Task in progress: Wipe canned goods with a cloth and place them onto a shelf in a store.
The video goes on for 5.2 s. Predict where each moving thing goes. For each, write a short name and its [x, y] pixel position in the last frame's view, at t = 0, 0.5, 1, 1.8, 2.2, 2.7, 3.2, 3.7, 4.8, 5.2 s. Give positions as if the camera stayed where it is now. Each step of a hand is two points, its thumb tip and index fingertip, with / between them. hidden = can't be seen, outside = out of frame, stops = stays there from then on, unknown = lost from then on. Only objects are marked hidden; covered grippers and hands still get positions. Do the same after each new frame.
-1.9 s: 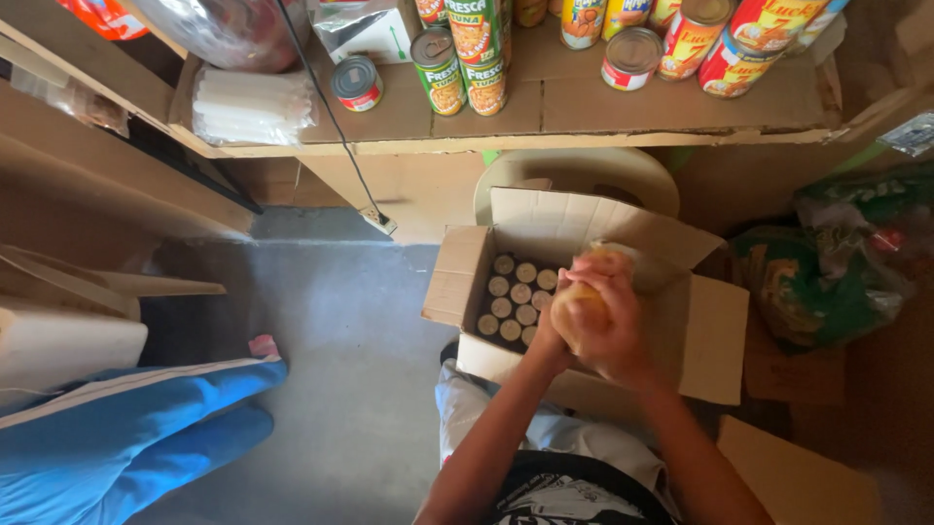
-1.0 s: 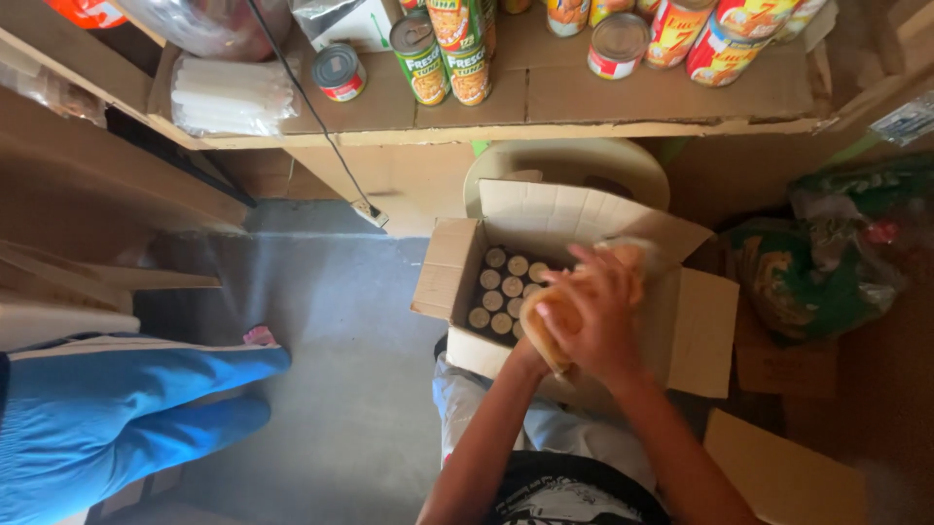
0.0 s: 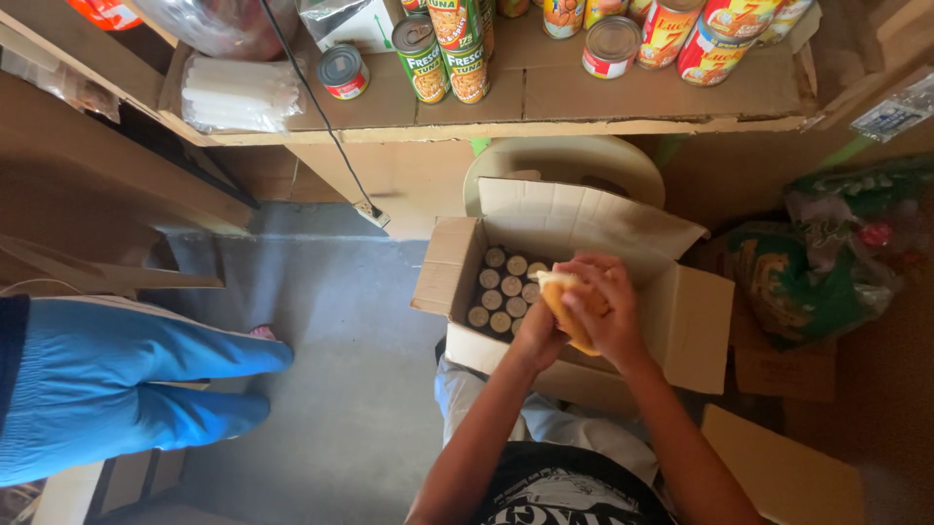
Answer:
orange cloth: [572, 306] [618, 307] [628, 302] [589, 321] [584, 331] [575, 321] [612, 320] [574, 315] [550, 303] [550, 303]
red Young's Town sardine can: [572, 302] [570, 312] [580, 308] [571, 294] [556, 291] [552, 289] [577, 283] [558, 279] [519, 276] [546, 236]
left hand: [554, 282]/[580, 272] [552, 279]/[585, 288] [565, 269]/[586, 265] [541, 257]/[585, 266] [529, 260]/[569, 267] [525, 264]/[557, 268] [592, 296]/[573, 242] [569, 282]/[565, 245] [499, 247]/[520, 244] [526, 206]/[544, 195]
right hand: [568, 294]/[565, 269] [594, 277]/[591, 278] [628, 268]/[625, 262] [580, 325]/[598, 257] [588, 335]/[574, 319] [582, 346]/[567, 293] [621, 290]/[620, 280] [584, 332]/[556, 282] [537, 271]/[540, 247] [554, 239]/[562, 203]

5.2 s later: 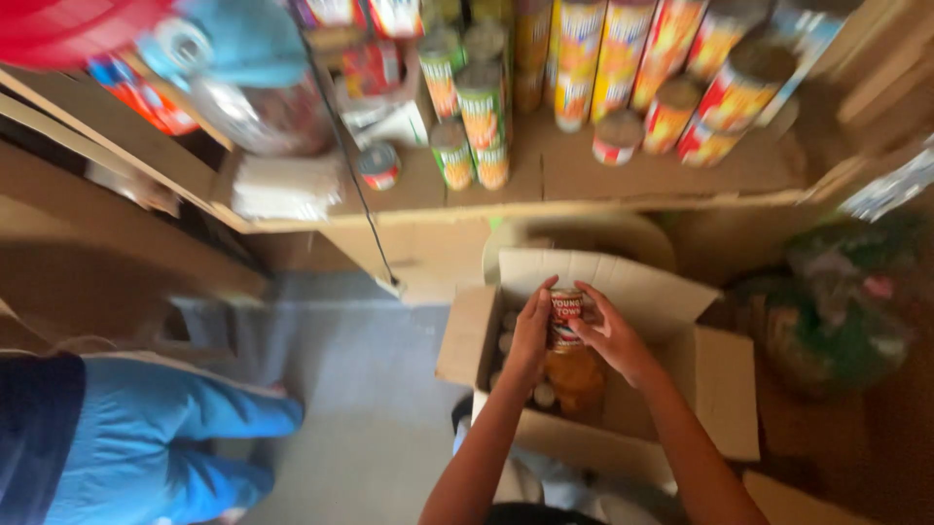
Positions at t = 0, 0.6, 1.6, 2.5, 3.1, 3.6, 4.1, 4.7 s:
orange cloth: [575, 376] [575, 376] [575, 376] [575, 376] [575, 376] [575, 376] [564, 332] [639, 348]
red Young's Town sardine can: [565, 319] outside outside outside hidden hidden hidden hidden
left hand: [543, 292]/[559, 279] [624, 16]/outside outside outside [540, 420]/[543, 413] [552, 407]/[547, 405] [567, 389]/[569, 380] [570, 389]/[569, 381]
right hand: [573, 322]/[576, 286] [674, 33]/outside outside outside [598, 403]/[589, 399] [588, 406]/[582, 401] [586, 337]/[601, 328] [644, 382]/[655, 394]

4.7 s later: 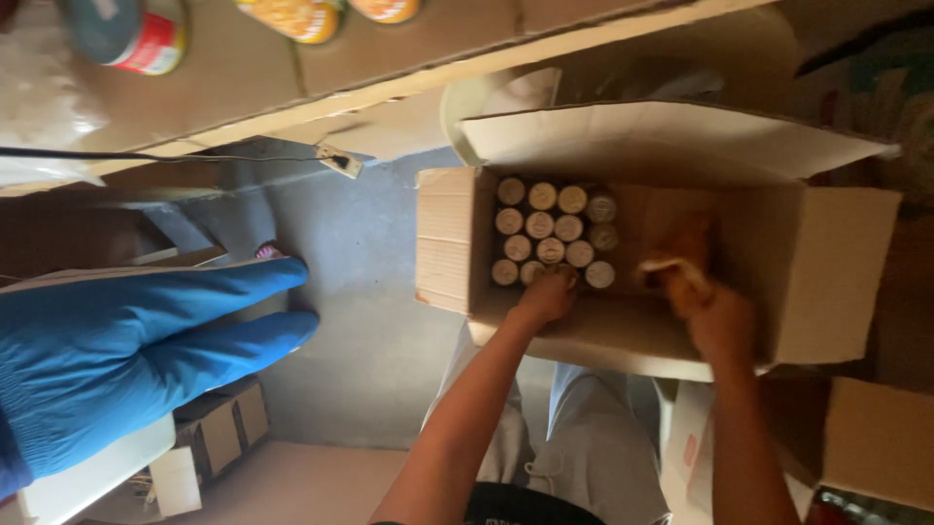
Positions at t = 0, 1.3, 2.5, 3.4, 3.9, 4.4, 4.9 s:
orange cloth: [680, 265] [652, 302] [472, 320] [512, 335] [493, 365] [539, 351] [463, 432]
red Young's Town sardine can: hidden [520, 259] [525, 286] [523, 264] [523, 263] [514, 286] [515, 275]
left hand: [576, 288]/[575, 276] [493, 217]/[545, 199] [512, 229]/[552, 229] [493, 225]/[536, 225] [504, 235]/[525, 217] [466, 241]/[520, 217] [485, 242]/[520, 210]
right hand: [677, 285]/[691, 296] [687, 267]/[677, 250] [467, 353]/[484, 277] [566, 282]/[566, 255] [543, 315]/[533, 295] [642, 260]/[630, 233] [523, 318]/[485, 299]

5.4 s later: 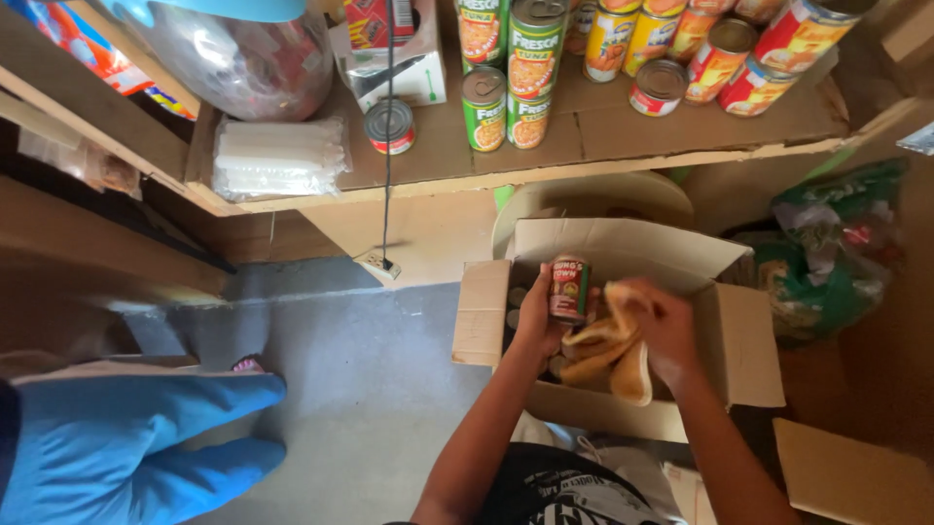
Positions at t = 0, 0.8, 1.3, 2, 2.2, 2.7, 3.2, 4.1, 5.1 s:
orange cloth: [614, 346] [580, 329] [580, 331] [649, 319] [597, 325] [584, 306] [584, 329] [600, 363] [600, 363]
red Young's Town sardine can: [568, 289] [553, 297] [559, 308] [578, 284] [571, 284] [571, 284] [564, 286] [598, 183] outside
left hand: [543, 265]/[575, 266] [536, 275]/[567, 275] [536, 285]/[569, 290] [593, 302]/[586, 261] [587, 294]/[581, 262] [579, 294]/[581, 263] [572, 303]/[572, 267] [630, 203]/[598, 155] outside
right hand: [627, 305]/[619, 289] [581, 315]/[580, 300] [595, 332]/[575, 308] [610, 311]/[606, 280] [607, 322]/[583, 286] [603, 326]/[567, 289] [609, 325]/[575, 293] [591, 244]/[593, 203] unknown

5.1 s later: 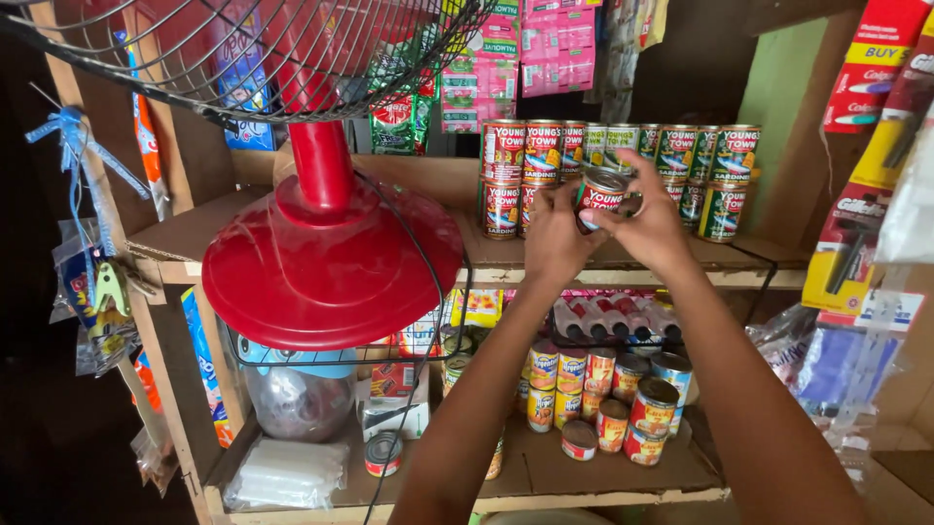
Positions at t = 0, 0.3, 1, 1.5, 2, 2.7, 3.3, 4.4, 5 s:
red Young's Town sardine can: [600, 200] [588, 190] [560, 176] hidden hidden hidden hidden hidden hidden
left hand: [608, 231]/[572, 181] [585, 234]/[557, 212] [571, 296]/[579, 278] outside outside outside outside outside outside
right hand: [585, 216]/[618, 152] [574, 193]/[593, 160] [626, 263]/[640, 234] outside outside outside outside outside outside

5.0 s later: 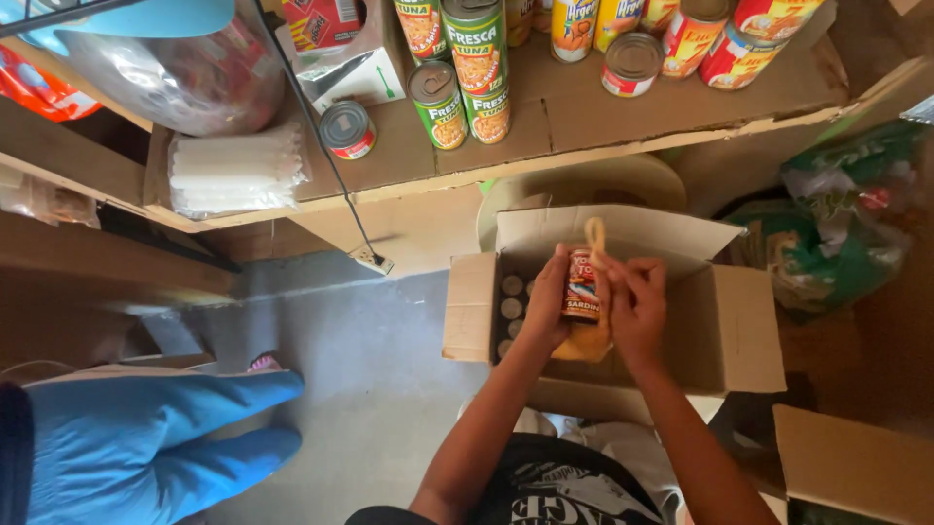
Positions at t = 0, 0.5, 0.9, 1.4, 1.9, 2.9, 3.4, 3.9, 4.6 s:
orange cloth: [591, 321] [592, 304] [598, 301] [589, 268] [589, 287] [603, 311] [580, 274] [597, 267] [608, 323]
red Young's Town sardine can: [582, 286] [576, 290] [576, 287] [582, 298] [578, 303] [543, 295] [570, 308] [587, 305] [578, 296]
left hand: [560, 250]/[581, 257] [558, 252]/[590, 261] [555, 253]/[578, 260] [563, 256]/[585, 258] [561, 262]/[582, 257] [523, 267]/[552, 268] [556, 275]/[569, 277] [582, 276]/[567, 256] [580, 280]/[566, 259]
right hand: [612, 285]/[606, 281] [619, 286]/[615, 278] [628, 253]/[618, 247] [599, 272]/[597, 264] [600, 292]/[598, 283] [616, 302]/[610, 305] [583, 285]/[574, 284] [620, 271]/[592, 265] [624, 273]/[600, 279]

